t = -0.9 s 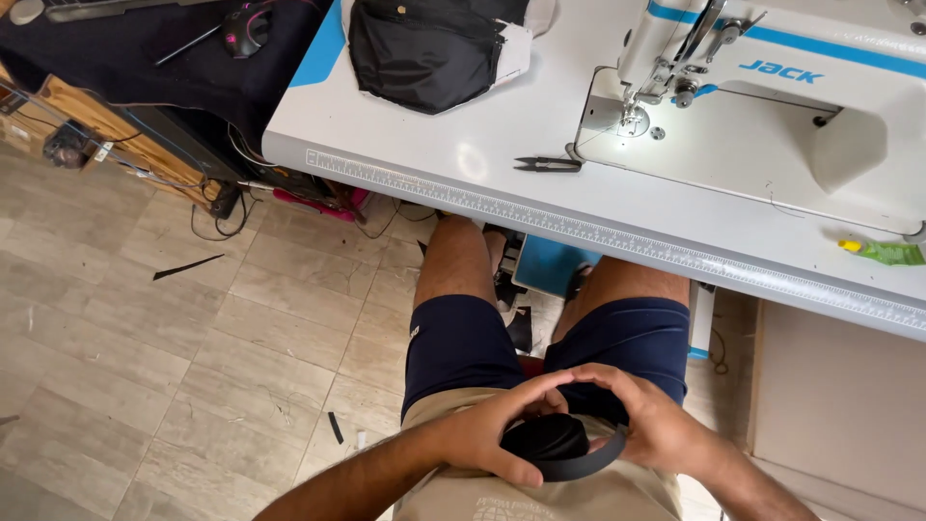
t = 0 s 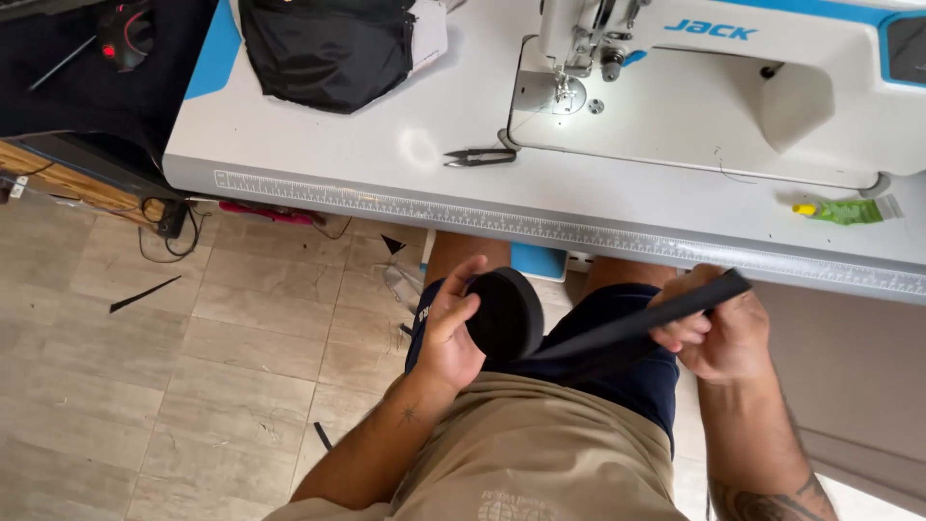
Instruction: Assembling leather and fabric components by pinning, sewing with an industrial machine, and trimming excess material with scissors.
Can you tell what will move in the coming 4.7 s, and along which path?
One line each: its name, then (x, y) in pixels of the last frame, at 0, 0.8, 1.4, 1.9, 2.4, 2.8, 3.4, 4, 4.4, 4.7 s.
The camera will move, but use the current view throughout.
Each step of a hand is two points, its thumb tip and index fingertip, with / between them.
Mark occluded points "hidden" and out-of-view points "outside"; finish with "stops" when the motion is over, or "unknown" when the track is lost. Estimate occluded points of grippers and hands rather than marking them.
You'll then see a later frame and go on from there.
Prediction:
roll of black binding tape: (506, 316) (483, 296) (384, 308) (301, 325) (417, 255) (420, 313) (529, 248) (551, 233) (663, 313) (656, 300)
black thread snips: (480, 156) (480, 156) (480, 156) (480, 156) (480, 156) (480, 156) (480, 156) (267, 113) (243, 113) (226, 113)
black fabric pouch panel: (333, 51) (333, 51) (333, 51) (333, 51) (333, 51) (333, 51) (333, 51) (333, 51) (333, 51) (328, 32)
left hand: (477, 299)/(480, 262) (444, 256)/(483, 232) (398, 328)/(422, 288) (300, 322)/(317, 280) (302, 338)/(291, 273) (439, 320)/(436, 275) (496, 230)/(500, 214) (280, 126)/(271, 104) (282, 57)/(269, 39) (378, 24)/outside
right hand: (723, 286)/(706, 322) (505, 255)/(490, 264) (743, 159)/(709, 173) unknown

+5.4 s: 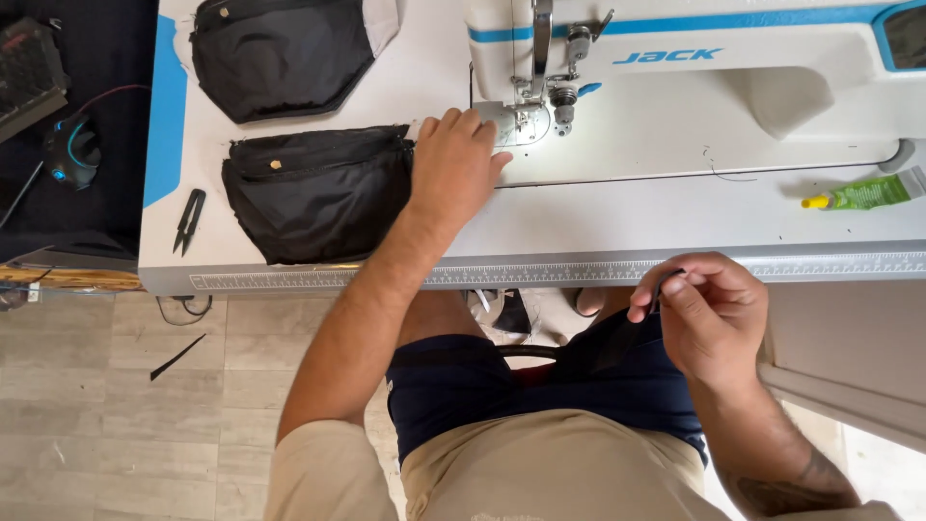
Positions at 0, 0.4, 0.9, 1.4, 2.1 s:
roll of black binding tape: (622, 336) (614, 340) (613, 332) (611, 335) (642, 292)
left hand: (489, 157)/(481, 143) (579, 202)/(587, 206) (493, 222)/(509, 204) (374, 279)/(355, 172) (394, 229)/(363, 168)
right hand: (670, 284)/(672, 274) (664, 291)/(666, 282) (655, 281)/(658, 273) (656, 290)/(658, 286) (649, 272)/(657, 280)

